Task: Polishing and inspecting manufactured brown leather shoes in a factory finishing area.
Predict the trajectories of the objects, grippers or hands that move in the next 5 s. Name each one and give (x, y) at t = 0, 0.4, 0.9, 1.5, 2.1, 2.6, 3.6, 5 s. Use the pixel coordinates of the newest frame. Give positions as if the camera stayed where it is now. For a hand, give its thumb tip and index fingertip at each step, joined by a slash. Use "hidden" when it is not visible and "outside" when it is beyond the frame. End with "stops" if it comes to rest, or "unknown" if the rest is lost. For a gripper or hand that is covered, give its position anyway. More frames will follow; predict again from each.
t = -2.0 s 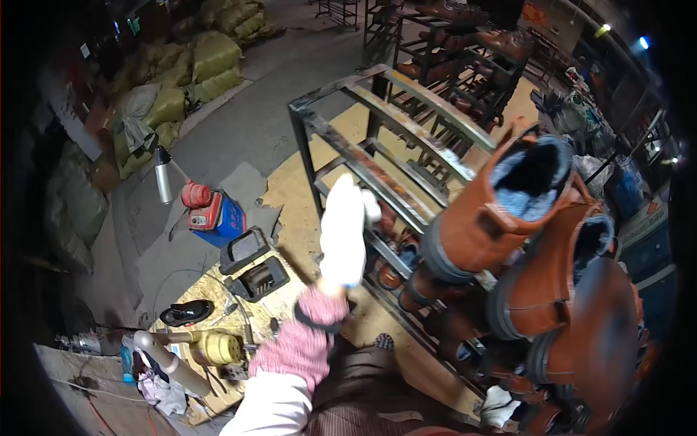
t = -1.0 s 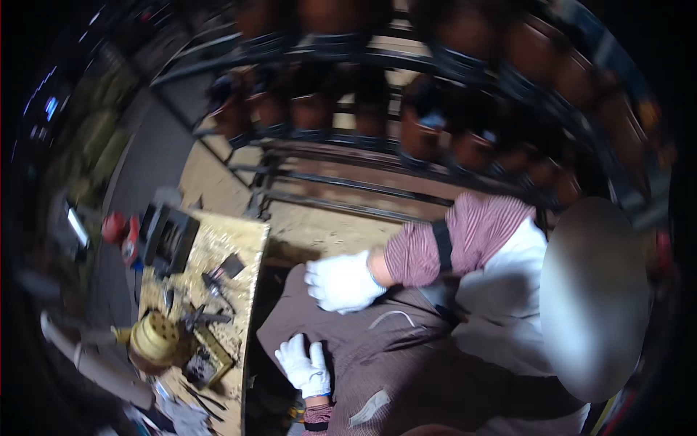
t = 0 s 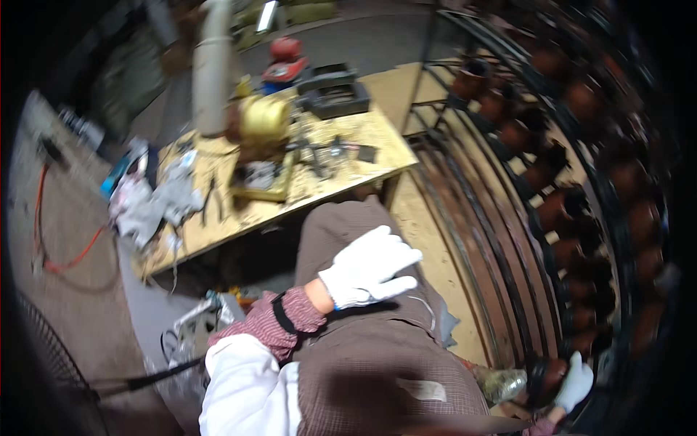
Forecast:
brown leather shoe: (547, 380) (462, 215) (247, 224) (223, 217) (226, 197) (196, 161) (213, 205) (414, 190)
left hand: (410, 283)/(417, 255) (366, 266)/(363, 245) (233, 229)/(262, 211) (206, 209)/(232, 192) (198, 201)/(202, 198) (181, 150)/(162, 179) (179, 209)/(190, 201) (368, 178)/(377, 168)
right hand: (582, 353)/(575, 368) (480, 241)/(505, 228) (332, 280)/(316, 250) (375, 241)/(377, 226) (378, 249)/(379, 236) (349, 234)/(344, 218) (359, 250)/(354, 230) (447, 290)/(466, 256)

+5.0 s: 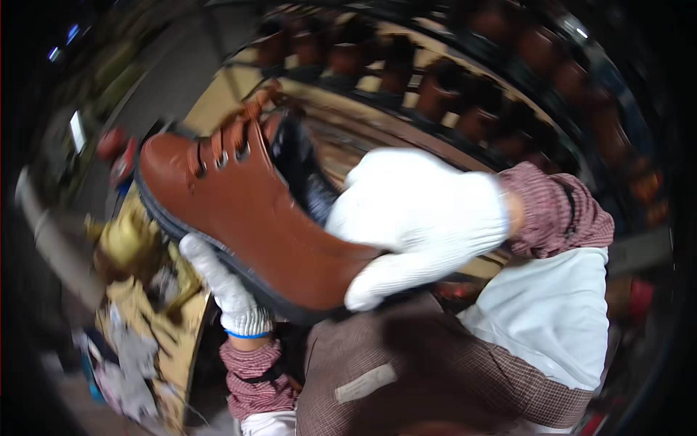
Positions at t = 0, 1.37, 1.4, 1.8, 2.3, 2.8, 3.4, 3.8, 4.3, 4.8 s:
brown leather shoe: hidden (522, 198) (517, 203) (208, 278) (169, 315) (197, 321) (197, 318) (157, 312) (115, 314) (135, 320)
left hand: (217, 242)/(227, 212) (277, 261)/(277, 237) (272, 265)/(272, 241) (216, 319)/(230, 284) (165, 336)/(168, 311) (185, 367)/(195, 322) (187, 362)/(197, 325) (143, 337)/(145, 328) (100, 324)/(107, 350) (143, 341)/(144, 339)
right hand: (364, 293)/(361, 239) (518, 172)/(528, 175) (512, 169)/(520, 171) (303, 308)/(286, 296) (275, 284)/(257, 261) (285, 276)/(266, 260) (302, 273)/(284, 257) (306, 274)/(287, 258) (278, 270)/(264, 253) (174, 329)/(151, 326)

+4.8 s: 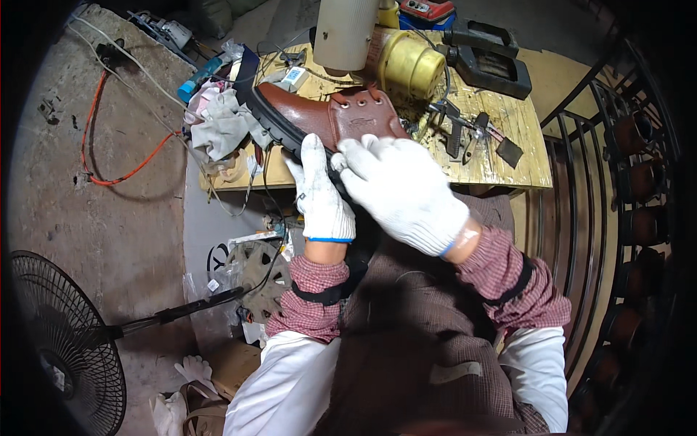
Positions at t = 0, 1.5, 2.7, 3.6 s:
brown leather shoe: (327, 125) (318, 173) outside hidden
left hand: (303, 141)/(299, 135) (275, 173)/(283, 159) (504, 206)/(506, 195) (404, 222)/(429, 204)
right hand: (365, 194)/(350, 164) (436, 318)/(439, 308) outside (496, 359)/(521, 339)

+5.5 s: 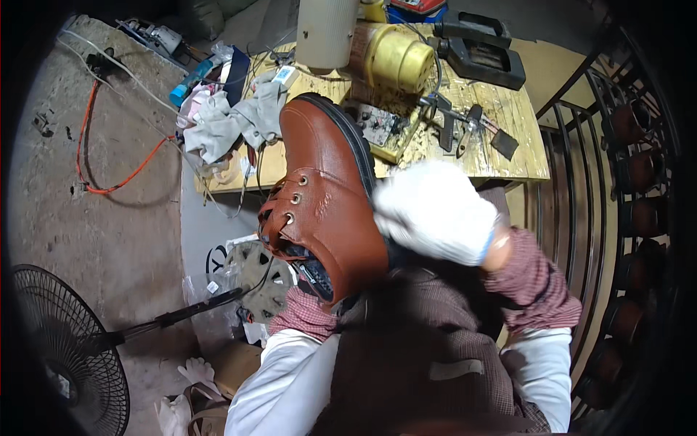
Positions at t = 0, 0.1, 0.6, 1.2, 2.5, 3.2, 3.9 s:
brown leather shoe: (325, 202) (320, 202) (347, 167) (285, 103) (282, 101) (474, 249) (582, 408)
left hand: (312, 207)/(339, 189) (301, 204)/(327, 185) (285, 161)/(333, 141) (258, 92)/(232, 106) (250, 89)/(230, 107) (425, 191)/(430, 179) (455, 198)/(466, 185)
right hand: (398, 223)/(383, 202) (433, 288)/(421, 275) (497, 272)/(485, 261) (492, 252)/(484, 244) (479, 284)/(482, 272) (475, 400)/(508, 366) (583, 411)/(577, 419)

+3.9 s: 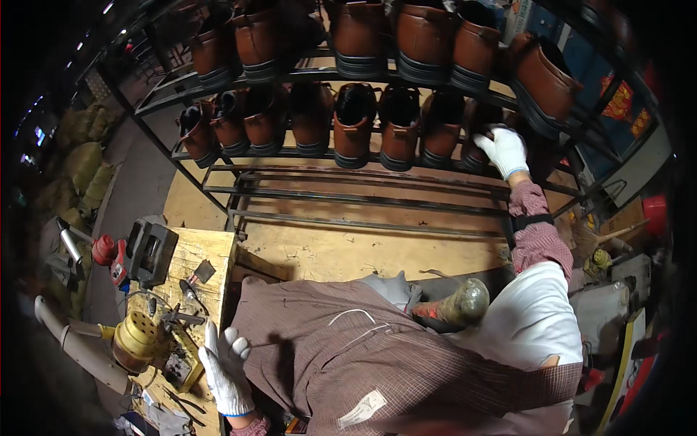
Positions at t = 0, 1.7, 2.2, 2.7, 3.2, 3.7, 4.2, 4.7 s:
brown leather shoe: (441, 130) (214, 396) (238, 388) (184, 393) (141, 400) (182, 401) (163, 410) (222, 414)
left hand: (194, 348)/(208, 324) (220, 425)/(212, 408) (208, 427)/(209, 389) (169, 420)/(169, 405) (133, 409)/(144, 429) (174, 418)/(172, 431) (149, 427)/outside outside/(199, 427)
right hand: (477, 139)/(489, 139) (270, 330)/(251, 317) (223, 390)/(205, 384) (275, 298)/(261, 289) (264, 290)/(253, 280) (193, 390)/(172, 394) (292, 336)/(286, 330) (258, 359)/(229, 349)

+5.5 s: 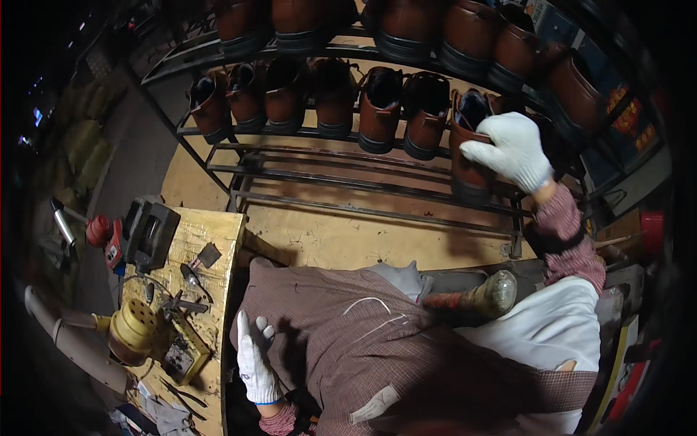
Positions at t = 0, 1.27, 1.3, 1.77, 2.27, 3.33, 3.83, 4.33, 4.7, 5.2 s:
brown leather shoe: (472, 147) hidden hidden hidden hidden hidden (473, 111) (473, 111) (473, 111) hidden
brown leather shoe: (425, 114) (212, 392) (223, 387) (190, 400) (179, 393) (170, 404) (290, 293) (430, 106) (409, 102) hidden
brown leather shoe: (379, 109) (379, 109) (379, 109) (379, 109) (379, 109) (379, 109) (379, 109) (379, 109) (359, 139) (225, 390)
left hand: (238, 334)/(239, 312) (241, 395)/(235, 378) (236, 398)/(230, 380) (206, 412)/(199, 389) (179, 414)/(182, 388) (165, 425)/(173, 421) (218, 340)/(234, 306) (205, 358)/(217, 329) (219, 368)/(229, 337) unknown
right hand: (465, 148)/(484, 140) (288, 391)/(258, 395) (285, 386)/(254, 385) (281, 320)/(266, 297) (290, 327)/(268, 314) (275, 341)/(241, 329) (359, 362)/(353, 300) (432, 122)/(444, 112) (333, 164)/(354, 153) (305, 399)/(284, 405)

